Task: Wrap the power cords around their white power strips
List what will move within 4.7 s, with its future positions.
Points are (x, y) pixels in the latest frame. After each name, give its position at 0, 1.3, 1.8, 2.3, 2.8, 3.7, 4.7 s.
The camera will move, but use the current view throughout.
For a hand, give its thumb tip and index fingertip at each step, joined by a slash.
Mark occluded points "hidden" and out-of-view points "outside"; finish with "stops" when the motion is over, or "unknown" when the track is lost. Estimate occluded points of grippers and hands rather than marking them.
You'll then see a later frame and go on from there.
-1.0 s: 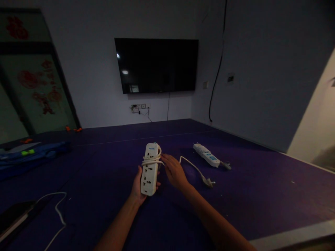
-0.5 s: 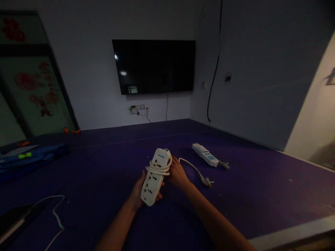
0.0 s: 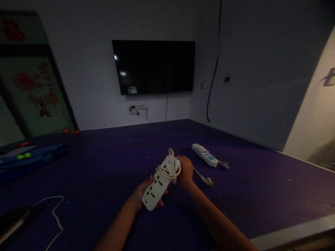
white power strip with black sockets and cord: (161, 183) (157, 177) (158, 180) (163, 187) (159, 181) (160, 187) (144, 169)
left hand: (152, 176)/(165, 185) (147, 174)/(161, 179) (149, 175)/(163, 182) (154, 179)/(167, 193) (152, 176)/(163, 183) (155, 180)/(162, 190) (139, 168)/(149, 171)
right hand: (175, 161)/(174, 163) (166, 169)/(161, 163) unknown

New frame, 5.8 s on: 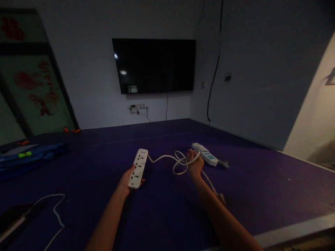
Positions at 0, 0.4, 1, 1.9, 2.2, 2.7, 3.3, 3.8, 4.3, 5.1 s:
white power strip with black sockets and cord: (138, 168) (138, 173) (135, 178) (131, 178) (131, 177) (131, 177) (128, 178) (127, 178) (130, 177) (128, 179)
left hand: (136, 165)/(140, 168) (136, 169)/(139, 172) (135, 175)/(135, 179) (130, 174)/(126, 181) (133, 180)/(127, 177) (132, 179)/(126, 177) (168, 147)/(163, 140) (156, 131)/(156, 139) (134, 130)/(136, 125) (158, 135)/(160, 131)
right hand: (191, 150)/(187, 155) (191, 152)/(187, 155) (192, 152)/(188, 155) (193, 152)/(188, 155) (193, 152)/(188, 154) (191, 151)/(187, 155) (160, 134)/(157, 134) (156, 139)/(146, 136) (158, 158)/(156, 140) (175, 126)/(174, 128)

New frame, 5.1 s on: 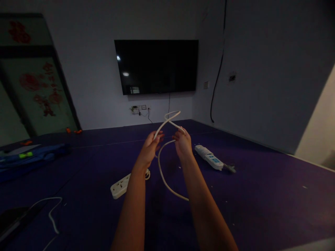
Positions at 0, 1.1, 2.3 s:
white power strip with black sockets and cord: (127, 184) (131, 180) (133, 179)
left hand: (160, 136)/(162, 133) (127, 133)/(129, 131) (107, 136)/(108, 133)
right hand: (178, 128)/(177, 129) (154, 165)/(149, 158) unknown

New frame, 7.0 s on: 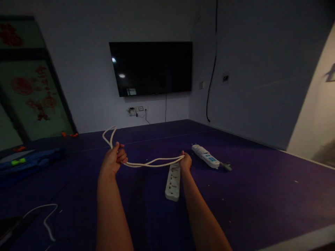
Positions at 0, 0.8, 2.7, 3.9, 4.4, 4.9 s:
white power strip with black sockets and cord: (173, 181) (173, 175) (163, 191) (158, 192) stops
left hand: (120, 142)/(123, 147) (133, 158)/(130, 155) (163, 160)/(170, 152) (150, 155)/(155, 154) (144, 152)/(149, 150) (148, 151)/(150, 148)
right hand: (183, 151)/(179, 157) (178, 144)/(174, 147) unknown

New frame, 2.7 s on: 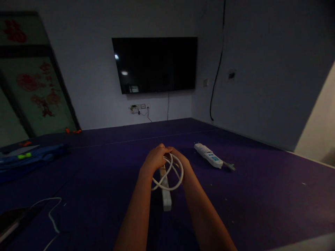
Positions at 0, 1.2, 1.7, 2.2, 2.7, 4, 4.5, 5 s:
white power strip with black sockets and cord: (165, 189) (161, 189) (159, 190) (160, 189) (156, 189) (152, 182) (151, 181) (156, 185)
left hand: (166, 158)/(173, 150) (153, 153)/(158, 152) (147, 149)/(152, 147) (151, 148)/(153, 146) (141, 143)/(142, 141) (143, 144)/(141, 141) (147, 146)/(142, 139) (142, 138)/(146, 143)

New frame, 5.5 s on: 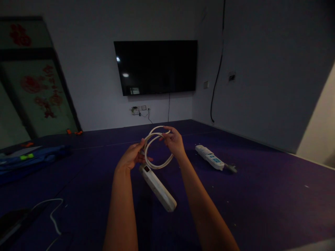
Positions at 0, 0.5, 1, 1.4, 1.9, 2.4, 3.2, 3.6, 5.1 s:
white power strip with black sockets and cord: (159, 188) (158, 186) (159, 184) (157, 184) (158, 186) (155, 185) (153, 182) (150, 180) (154, 184)
left hand: (144, 139)/(148, 147) (151, 143)/(149, 146) (150, 134)/(149, 142) (151, 134)/(148, 144) (135, 130)/(145, 143) (148, 138)/(143, 143) (147, 143)/(141, 141) (144, 141)/(138, 143) (162, 142)/(159, 150)
right hand: (162, 134)/(163, 129) (159, 137)/(159, 134) (165, 133)/(167, 130) (164, 135)/(166, 122) (164, 143)/(157, 147) (161, 142)/(152, 141) (159, 144)/(156, 140) (160, 136)/(155, 139) (178, 123)/(182, 127)

